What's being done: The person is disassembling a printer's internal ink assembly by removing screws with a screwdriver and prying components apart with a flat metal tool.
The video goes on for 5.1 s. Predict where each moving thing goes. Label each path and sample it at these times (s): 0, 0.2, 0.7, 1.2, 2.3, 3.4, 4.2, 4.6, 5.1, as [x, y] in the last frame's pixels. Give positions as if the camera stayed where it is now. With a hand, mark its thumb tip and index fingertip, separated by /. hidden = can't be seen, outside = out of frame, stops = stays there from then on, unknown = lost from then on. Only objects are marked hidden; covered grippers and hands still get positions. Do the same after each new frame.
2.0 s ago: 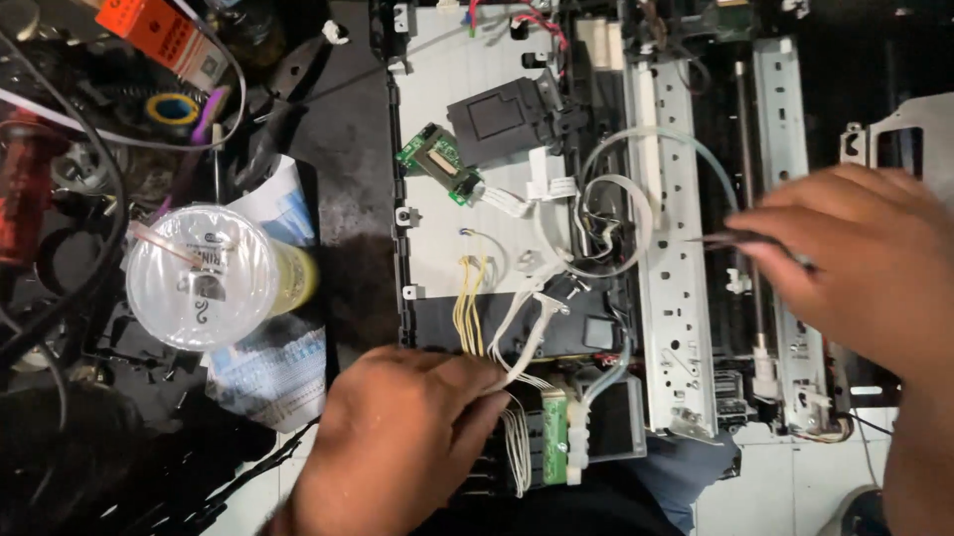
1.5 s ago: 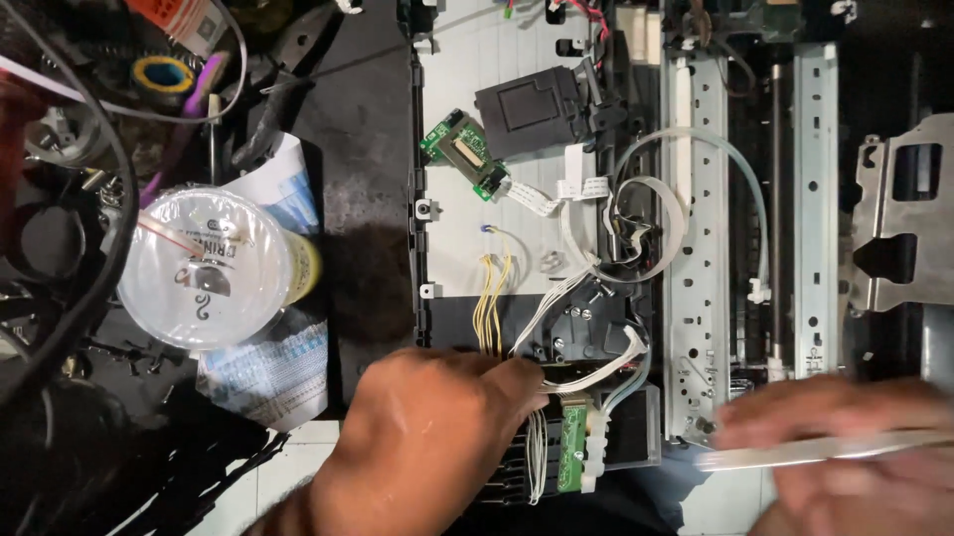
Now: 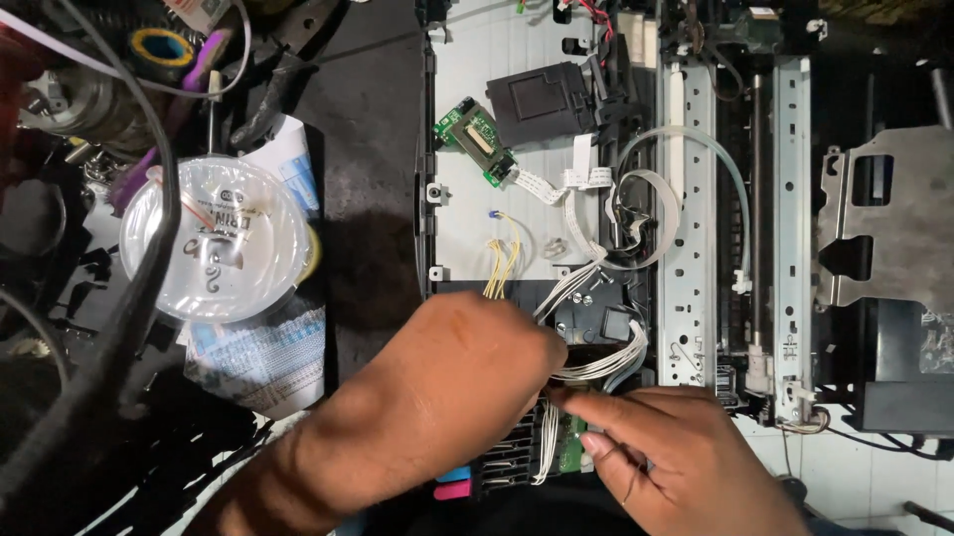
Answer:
flat metal tweezers: [634, 454] [634, 464] [631, 465] [627, 493] [668, 391] [661, 391] [653, 390] stops
black ink assembly with green circuit board and colored tabs: [525, 447] [524, 448] [532, 450] [528, 450] [546, 436] stops
white wire bundle with connector: [599, 368] [596, 366] [593, 376] [598, 396] [590, 382] [586, 369] [589, 380] stops
left hand: [505, 372]/[516, 390] [510, 367]/[516, 386] [476, 438]/[516, 405] [503, 383]/[523, 404] [499, 390]/[529, 395] [500, 396]/[529, 397] [494, 401]/[530, 394] [489, 409]/[529, 395] [497, 399]/[527, 393]
right hand: [590, 436]/[563, 394] [588, 449]/[555, 398] [584, 449]/[561, 396] [609, 438]/[562, 419] [693, 389]/[637, 377] [611, 372]/[598, 362] [638, 382]/[624, 365] stops

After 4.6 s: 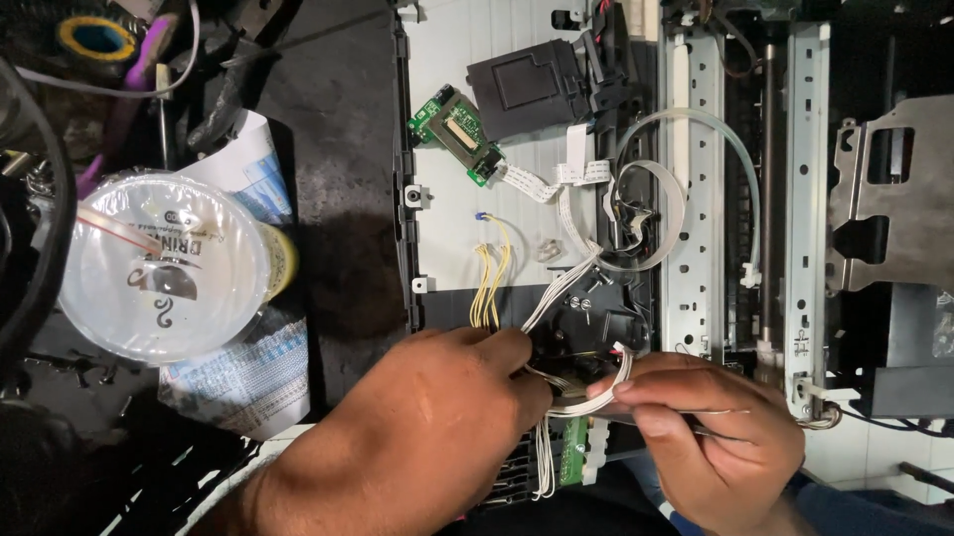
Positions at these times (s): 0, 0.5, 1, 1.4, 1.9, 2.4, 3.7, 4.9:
left hand: [482, 430]/[525, 413] [490, 420]/[522, 411] [494, 419]/[525, 413] [492, 422]/[523, 416] [488, 423]/[515, 418] [491, 421]/[526, 412] [491, 434]/[514, 418] [502, 427]/[511, 414]

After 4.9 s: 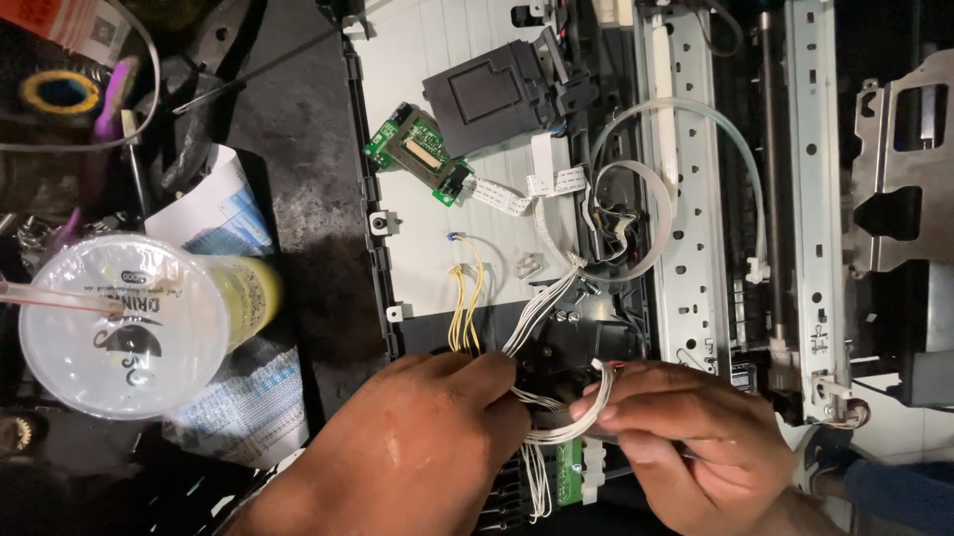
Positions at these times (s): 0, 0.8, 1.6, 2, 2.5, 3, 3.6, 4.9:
flat metal tweezers: [626, 435] [622, 436] [622, 445] [628, 451] [628, 443] [608, 452] [607, 459] hidden
left hand: [485, 457]/[495, 442] [491, 456]/[498, 442] [496, 455]/[492, 444] [496, 458]/[496, 442] [504, 432]/[485, 442] [509, 425]/[494, 434] [511, 435]/[496, 439] [506, 421]/[481, 439]
right hand: [615, 422]/[606, 413] [626, 414]/[610, 418] [607, 429]/[598, 425] [616, 429]/[603, 435] [630, 468]/[623, 412] [587, 487]/[599, 434] [614, 517]/[603, 445] [607, 484]/[601, 423]

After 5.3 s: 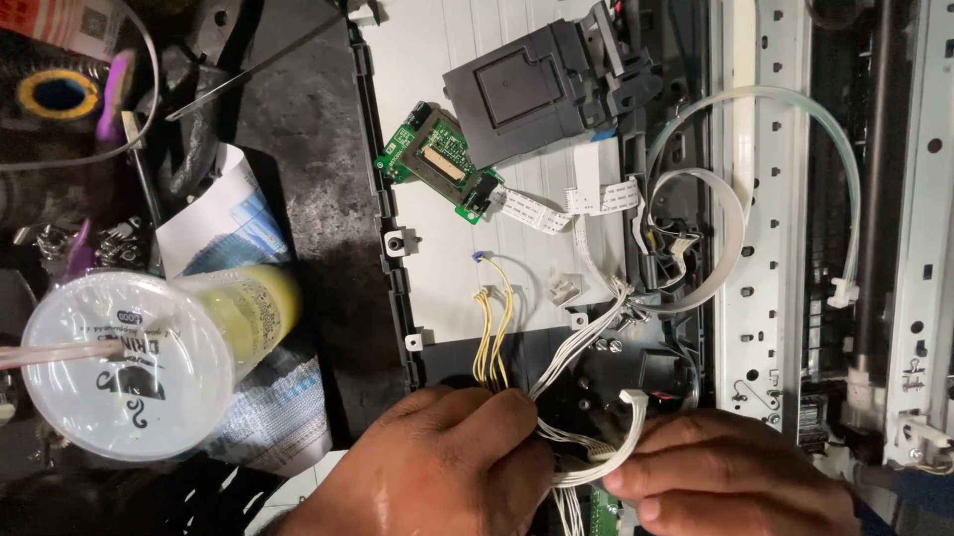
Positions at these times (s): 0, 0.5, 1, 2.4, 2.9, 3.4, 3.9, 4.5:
flat metal tweezers: hidden [649, 499] [639, 499] [663, 499] [673, 501] [677, 510] stops
white wire bundle with connector: [611, 462] [605, 452] [601, 434] [621, 467] [605, 425] [598, 417] stops
left hand: [536, 455]/[518, 477] [523, 457]/[508, 484] [535, 456]/[521, 472] [543, 478]/[541, 465] [554, 461]/[522, 480] [551, 465]/[524, 476] [557, 460]/[523, 477] [547, 474]/[523, 478]
right hand: outside/[643, 518] outside/[675, 500] outside/[645, 489] [677, 489]/[647, 474] [701, 496]/[664, 468] [664, 498]/[657, 480] [646, 512]/[652, 474] [640, 529]/[655, 487]

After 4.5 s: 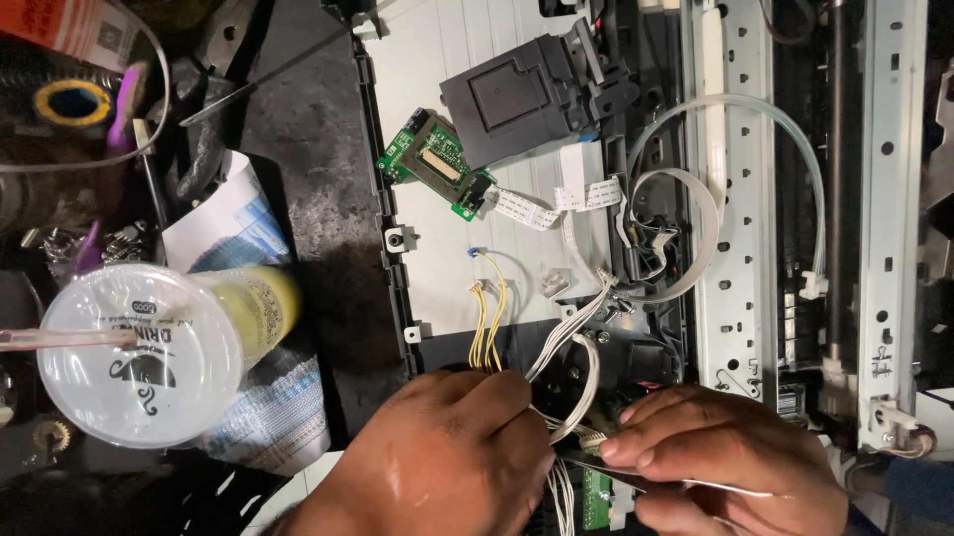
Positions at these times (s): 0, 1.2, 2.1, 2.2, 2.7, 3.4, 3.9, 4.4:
flat metal tweezers: [659, 482] [658, 487] outside hidden hidden hidden hidden outside
black ink assembly with green circuit board and colored tabs: [565, 500] [561, 506] outside outside [519, 526] [515, 503] [511, 517] [519, 477]
white wire bundle with connector: [586, 398] [595, 429] [448, 451] [432, 453] [509, 374] stops
left hand: [541, 455]/[518, 459] [532, 478]/[519, 472] [457, 492]/[449, 488] [438, 483]/[432, 490] [424, 506]/[416, 426] [456, 476]/[414, 378] [468, 486]/[446, 436] [459, 469]/[434, 416]
right hand: [630, 504]/[642, 461] [622, 524]/[641, 469] outside outside/[669, 511] [587, 535]/[573, 467] [582, 523]/[576, 486] [577, 531]/[570, 505] outside

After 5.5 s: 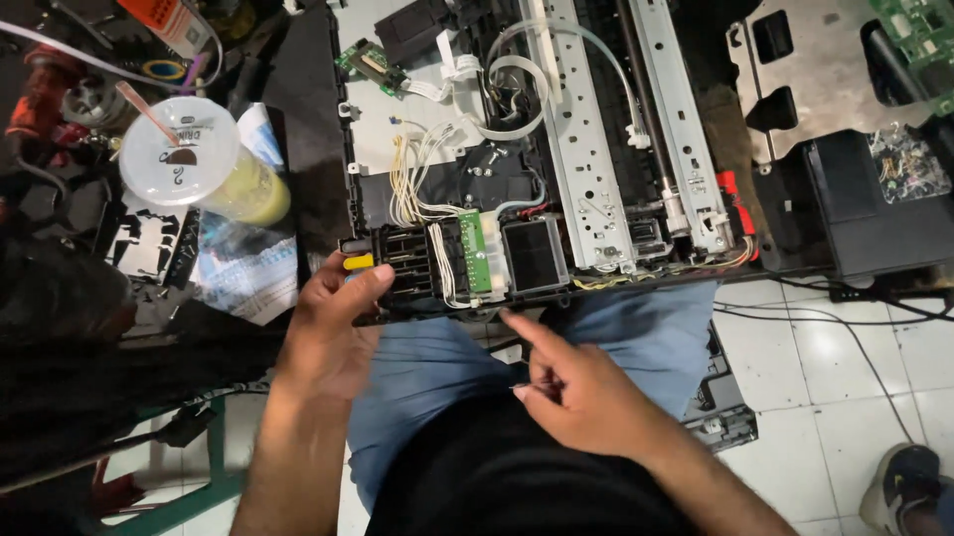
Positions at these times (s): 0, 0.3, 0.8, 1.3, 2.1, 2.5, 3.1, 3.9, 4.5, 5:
flat metal tweezers: [540, 389] [538, 384] [537, 378] [535, 371] [515, 357] [511, 360] [524, 362] [542, 365] [526, 378] [499, 355]
left hand: [386, 271]/[370, 268] [381, 265]/[376, 249] [384, 275]/[372, 256] [387, 274]/[370, 272] [384, 256]/[369, 260] [401, 239]/[381, 246] [389, 250]/[384, 247] [389, 259]/[378, 246] [388, 263]/[382, 269] [390, 295]/[402, 286]
right hand: [520, 392]/[502, 315] [529, 349]/[501, 310] [516, 343]/[510, 313] [547, 377]/[521, 323] [529, 371]/[490, 313] [525, 355]/[488, 311] [525, 337]/[511, 305] [570, 377]/[529, 313] [546, 371]/[509, 315] [514, 350]/[479, 280]

